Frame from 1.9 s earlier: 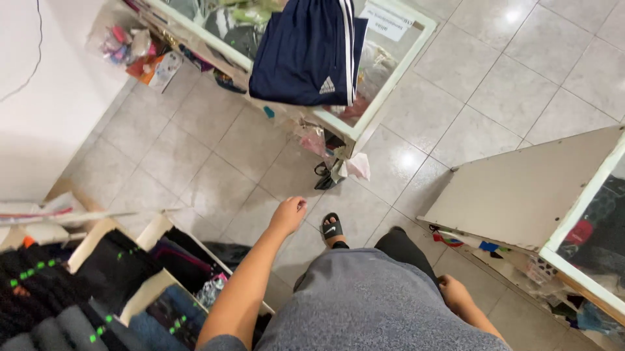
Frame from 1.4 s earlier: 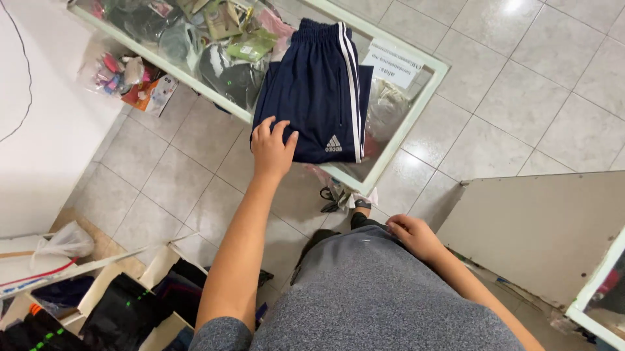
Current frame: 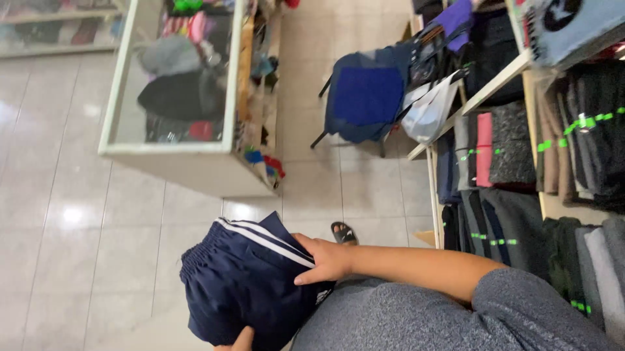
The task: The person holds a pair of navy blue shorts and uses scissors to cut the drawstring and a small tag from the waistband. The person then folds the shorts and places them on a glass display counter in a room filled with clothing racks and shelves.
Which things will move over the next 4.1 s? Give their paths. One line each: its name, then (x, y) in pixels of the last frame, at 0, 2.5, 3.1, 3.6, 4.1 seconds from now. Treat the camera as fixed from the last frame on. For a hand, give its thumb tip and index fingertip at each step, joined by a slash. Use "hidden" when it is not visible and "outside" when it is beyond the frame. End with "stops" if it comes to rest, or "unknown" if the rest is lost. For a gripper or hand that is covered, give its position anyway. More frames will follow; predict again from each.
navy track pants with white stripes: (252, 283) hidden hidden hidden (180, 58)
right hand: (298, 281)/(283, 239) (370, 94)/(374, 99) (363, 93)/(364, 98) (358, 8)/(358, 14) (379, 35)/(384, 37)

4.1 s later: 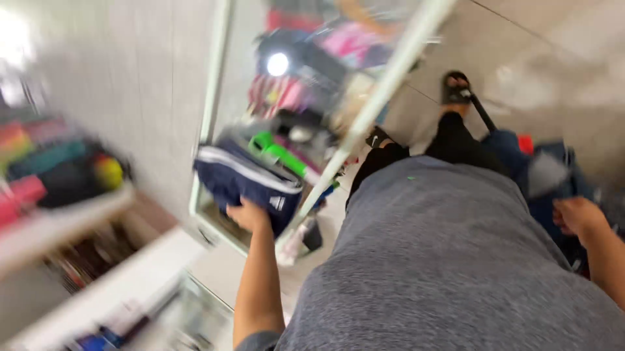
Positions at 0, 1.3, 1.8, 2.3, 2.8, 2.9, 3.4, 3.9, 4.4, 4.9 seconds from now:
navy track pants with white stripes: (246, 183) (223, 220) (236, 201) (225, 216) (228, 218) (228, 218) (223, 224) (225, 223) (222, 225) (206, 229)
left hand: (242, 199)/(228, 206) (219, 229)/(210, 224) (249, 224)/(238, 209) (217, 230)/(210, 225) (226, 232)/(214, 227) (227, 235)/(214, 228) (231, 245)/(230, 232) (233, 250)/(217, 230) (226, 241)/(226, 245) (211, 252)/(207, 245)
right hand: (553, 200)/(552, 210) (223, 214)/(208, 200) (252, 235)/(260, 230) (257, 225)/(241, 216) (253, 229)/(252, 225) (253, 226)/(254, 225) (239, 241)/(229, 226) (242, 229)/(238, 222) (231, 225)/(225, 208) (231, 236)/(218, 222)

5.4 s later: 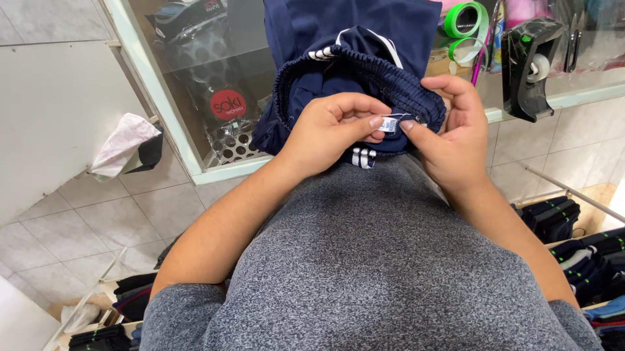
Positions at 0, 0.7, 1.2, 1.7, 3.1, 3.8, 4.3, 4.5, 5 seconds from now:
navy track pants with white stripes: (352, 70) (357, 78) (362, 76) (346, 41) (328, 58) (290, 54) (320, 60) stops
black tape dispenser: (530, 68) (530, 68) (530, 68) (530, 68) (530, 68) (530, 68) (524, 71) (512, 56) (621, 41)
roll of green stickers: (464, 20) (464, 20) (464, 20) (464, 20) (464, 20) (464, 20) (449, 40) (444, 41) (528, 26)
pink pen: (479, 57) (479, 57) (479, 57) (479, 57) (479, 57) (479, 57) (479, 57) (467, 80) (562, 47)
left hand: (380, 122)/(388, 112) (328, 128)/(295, 80) (314, 132)/(329, 92) (361, 152)/(411, 71) (321, 54)/(291, 50) (353, 59)/(305, 13) (441, 95)/(497, 26) (449, 79)/(489, 33) (551, 42)/outside
right hand: (403, 121)/(428, 85) (418, 107)/(439, 85) (401, 148)/(428, 69) (409, 145)/(404, 84) (378, 69)/(396, 38) (510, 153)/(518, 155) (538, 136)/(586, 110) (536, 116)/(547, 97) outside

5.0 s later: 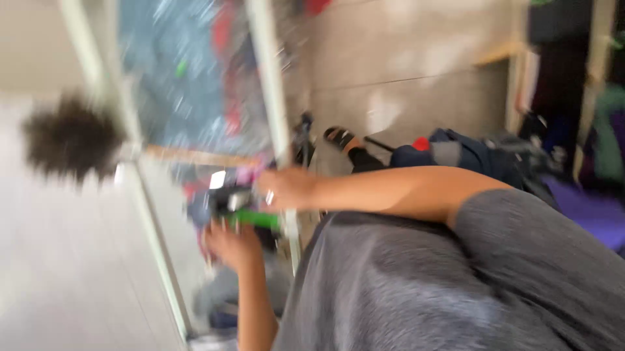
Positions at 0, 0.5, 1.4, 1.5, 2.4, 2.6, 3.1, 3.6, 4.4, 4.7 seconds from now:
navy track pants with white stripes: (261, 320) (261, 320) (249, 324) (253, 320) (239, 333) (258, 308) (230, 334) (231, 336) (240, 316) (248, 297)
black tape dispenser: (236, 200) (222, 146) hidden hidden (222, 164) stops
roll of green stickers: (239, 220) (213, 179) (206, 189) stops
pink pen: (244, 225) (218, 166) hidden hidden (232, 170) stops
small green sticker tag: hidden hidden hidden hidden hidden hidden outside outside outside (306, 349)
left hand: (244, 220)/(215, 217) (228, 177)/(190, 176) outside outside outside outside outside outside outside (309, 347)/(313, 350)
right hand: (271, 212)/(263, 195) (235, 162)/(229, 134) outside/(217, 350) outside/(215, 341) outside (240, 348)/(211, 330) outside/(178, 342) outside/(192, 345) (213, 291)/(201, 276) (214, 277)/(200, 267)

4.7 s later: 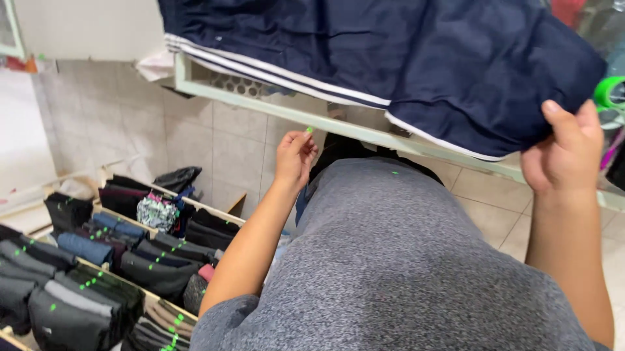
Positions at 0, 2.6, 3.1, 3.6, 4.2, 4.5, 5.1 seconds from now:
navy track pants with white stripes: (381, 54) hidden (430, 46) (357, 28) (292, 7) (296, 8) (284, 8)
left hand: (309, 134)/(303, 138) (307, 126)/(306, 123) (227, 70)/(200, 60) (198, 10)/outside (188, 12)/(172, 0) stops

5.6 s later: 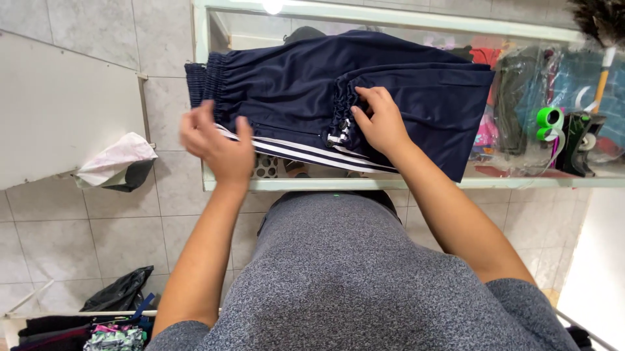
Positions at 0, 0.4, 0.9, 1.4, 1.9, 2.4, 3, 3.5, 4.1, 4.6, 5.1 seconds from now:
navy track pants with white stripes: (342, 102) (356, 87) (375, 101) (383, 103) (377, 104) (385, 106) (391, 105) (397, 107) (383, 103) (387, 102) (400, 105)
black tape dispenser: (581, 142) (581, 142) (581, 142) (592, 142) outside outside outside hidden hidden hidden hidden
small black thread scissors: hidden hidden hidden hidden hidden outside outside (545, 140) (407, 126) (398, 136) (393, 121)
left hand: (242, 117)/(209, 104) (365, 122)/(355, 95) (368, 118)/(363, 95) (366, 121)/(363, 100) (362, 125)/(356, 104) (371, 125)/(369, 107) (376, 126)/(376, 107) (377, 126)/(373, 106) (379, 115)/(368, 97) (371, 103)/(373, 100) (369, 95)/(368, 96)
right hand: (355, 109)/(357, 91) (359, 125)/(358, 107) (533, 179)/(538, 182) (581, 161)/(611, 160) outside outside outside (589, 143)/(567, 159) (401, 135)/(410, 131) (387, 141)/(386, 134) (395, 120)/(385, 129)

